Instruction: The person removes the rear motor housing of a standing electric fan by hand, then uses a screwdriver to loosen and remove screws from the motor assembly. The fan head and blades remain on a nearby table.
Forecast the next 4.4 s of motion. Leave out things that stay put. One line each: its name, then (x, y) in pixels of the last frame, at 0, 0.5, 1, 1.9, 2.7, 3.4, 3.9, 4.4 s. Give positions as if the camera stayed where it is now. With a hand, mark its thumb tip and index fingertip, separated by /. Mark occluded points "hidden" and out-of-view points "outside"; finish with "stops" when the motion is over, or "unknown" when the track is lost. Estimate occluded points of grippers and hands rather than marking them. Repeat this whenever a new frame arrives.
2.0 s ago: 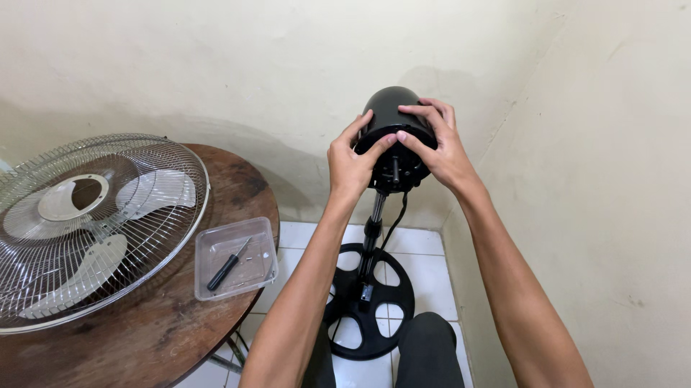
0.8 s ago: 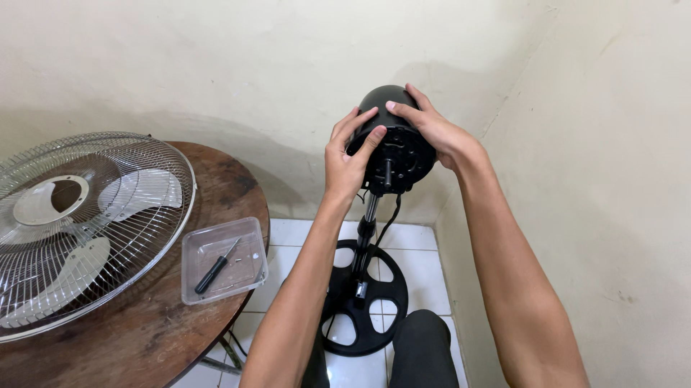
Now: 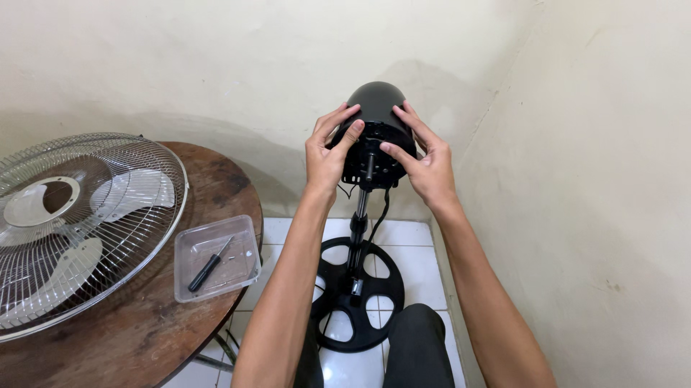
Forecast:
black rear motor housing: (378, 110) (397, 115) (385, 132) (381, 137) (385, 151) (385, 151) (394, 137) (400, 135)
fan motor assembly on stand: (373, 155) (368, 159) (352, 150) (341, 135) (342, 136) (343, 135) (347, 132) (354, 133)
left hand: (360, 123)/(358, 107) (382, 111)/(372, 102) (361, 109)/(360, 97) (367, 170)/(339, 135) (352, 161)/(345, 139) (354, 163)/(347, 148) (362, 177)/(346, 149) (363, 176)/(351, 152)
right hand: (383, 148)/(395, 108) (386, 150)/(397, 120) (380, 185)/(364, 98) (361, 170)/(343, 119) (349, 155)/(346, 113) (345, 158)/(341, 122) (351, 177)/(343, 142) (362, 168)/(352, 145)

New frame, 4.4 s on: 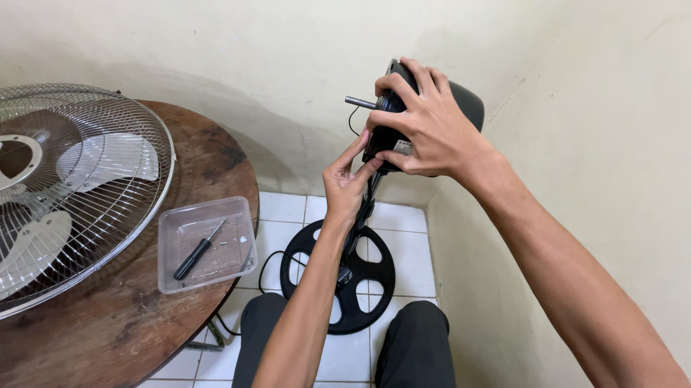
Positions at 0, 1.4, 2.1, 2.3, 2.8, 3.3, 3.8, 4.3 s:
black rear motor housing: (432, 119) (432, 116) (436, 117) (438, 116) (420, 107) (419, 112) (423, 110) (425, 110)
left hand: (381, 161)/(369, 132) (377, 173)/(365, 153) (360, 151)/(341, 105) (374, 97)/(373, 56) (404, 120)/(382, 50) (403, 106)/(372, 47) (398, 107)/(375, 64) (406, 110)/(373, 43)
right hand: (386, 154)/(378, 126) (387, 167)/(370, 87) (384, 165)/(388, 75) (387, 166)/(413, 61) (395, 175)/(405, 69) (384, 183)/(398, 82) (416, 149)/(480, 69) (392, 170)/(464, 99)

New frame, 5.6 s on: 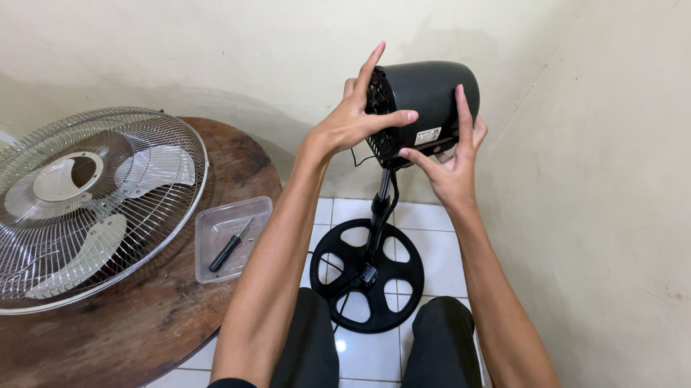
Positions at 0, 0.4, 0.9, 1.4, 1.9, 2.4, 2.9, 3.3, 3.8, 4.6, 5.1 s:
black rear motor housing: (428, 105) (423, 107) (423, 107) (423, 106) (424, 104) (426, 106) (428, 106) (424, 106) (425, 108) (424, 99) (416, 96)
left hand: (411, 125)/(380, 48) (409, 119)/(374, 44) (386, 136)/(360, 81) (394, 129)/(360, 89) (395, 127)/(364, 89) (397, 128)/(361, 87) (398, 138)/(366, 86) (398, 140)/(360, 89) (399, 135)/(362, 92) (396, 126)/(359, 95) (401, 138)/(353, 100)
right hand: (397, 154)/(463, 88) (394, 160)/(461, 91) (384, 162)/(455, 94) (384, 158)/(454, 99) (386, 153)/(455, 104) (385, 155)/(455, 99) (390, 161)/(416, 82) (390, 166)/(410, 79) (389, 163)/(411, 80) (387, 155)/(413, 83) (403, 119)/(416, 71)

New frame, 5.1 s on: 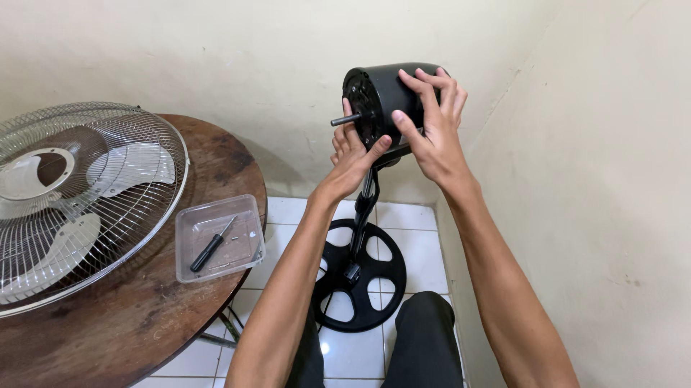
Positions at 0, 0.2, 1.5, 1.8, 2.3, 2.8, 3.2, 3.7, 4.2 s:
black rear motor housing: (403, 99) (402, 90) (395, 77) (379, 81) (379, 88) (375, 96) (382, 81) (387, 78) (389, 73)
fan motor assembly on stand: (363, 113) (375, 123) (390, 128) (395, 132) (410, 128) (408, 133) (400, 127) (399, 123) (394, 121)
left hand: (388, 141)/(341, 102) (382, 159)/(345, 117) (371, 90)/(370, 67) (370, 109)/(364, 83) (349, 108)/(317, 90) (347, 119)/(333, 116) (389, 178)/(373, 169) (356, 165)/(354, 160) (398, 172)/(388, 163)
right hand: (390, 122)/(403, 75) (388, 114)/(408, 75) (411, 116)/(419, 80) (419, 114)/(421, 84) (437, 102)/(433, 80) (435, 104)/(428, 85) (430, 106)/(433, 85) stops

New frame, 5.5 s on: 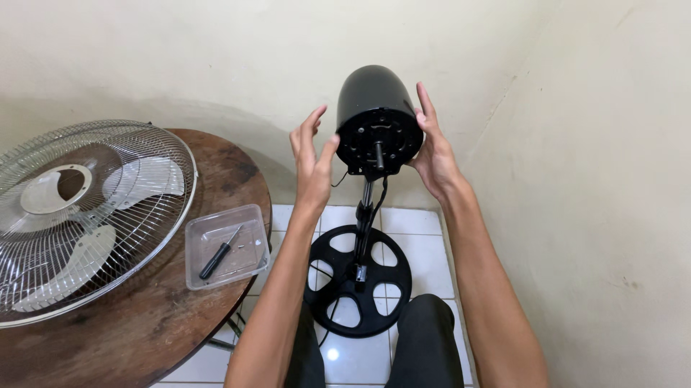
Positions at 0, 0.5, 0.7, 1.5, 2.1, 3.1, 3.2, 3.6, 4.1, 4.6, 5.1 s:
black rear motor housing: (375, 95) (399, 113) (400, 119) (404, 122) (440, 135) (450, 150) (451, 146) (456, 150) (447, 191) (434, 200) (436, 196)
fan motor assembly on stand: (378, 141) (362, 141) (357, 136) (360, 136) (372, 128) stops
left hand: (334, 137)/(324, 112) (393, 115)/(371, 83) (384, 108)/(366, 79) (381, 106)/(362, 69) (367, 102)/(342, 66) (391, 180)/(400, 182) (385, 183)/(396, 181) (385, 205)/(373, 183) (393, 209)/(368, 195) (419, 196)/(409, 186) (422, 198)/(409, 192)
right hand: (422, 113)/(423, 86) (414, 130)/(438, 112) (400, 142)/(440, 102) (402, 155)/(427, 120) (440, 165)/(462, 139) (444, 186)/(472, 168) (445, 184)/(474, 166) (454, 187)/(477, 169) (453, 223)/(471, 207) (448, 224)/(446, 208) (448, 217)/(455, 204)

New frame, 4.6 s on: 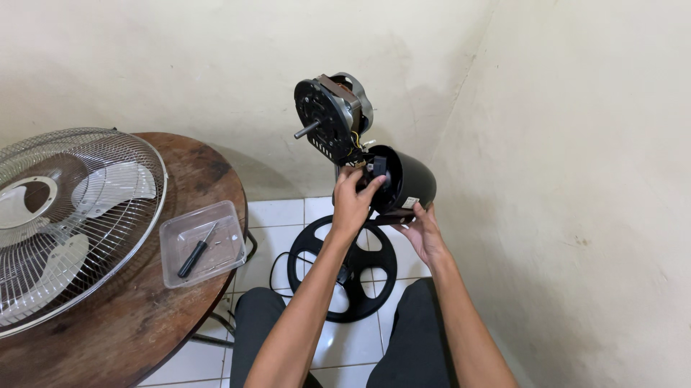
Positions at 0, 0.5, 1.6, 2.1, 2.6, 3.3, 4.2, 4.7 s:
black rear motor housing: (403, 183) (405, 179) (393, 161) (396, 154) (393, 156) (395, 149) (404, 128) (406, 118)
left hand: (383, 177)/(374, 169) (387, 180)/(376, 176) (377, 178)/(363, 161) (367, 169)/(363, 163) (361, 168)/(355, 153) (371, 168)/(366, 159) (370, 166)/(366, 163) (367, 165)/(369, 155)
right hand: (417, 205)/(416, 191) (415, 198)/(424, 186) (405, 163)/(418, 144) (411, 158)/(425, 139) (408, 166)/(428, 146) (399, 167)/(430, 142) (399, 144)/(442, 129) (393, 136)/(443, 116)

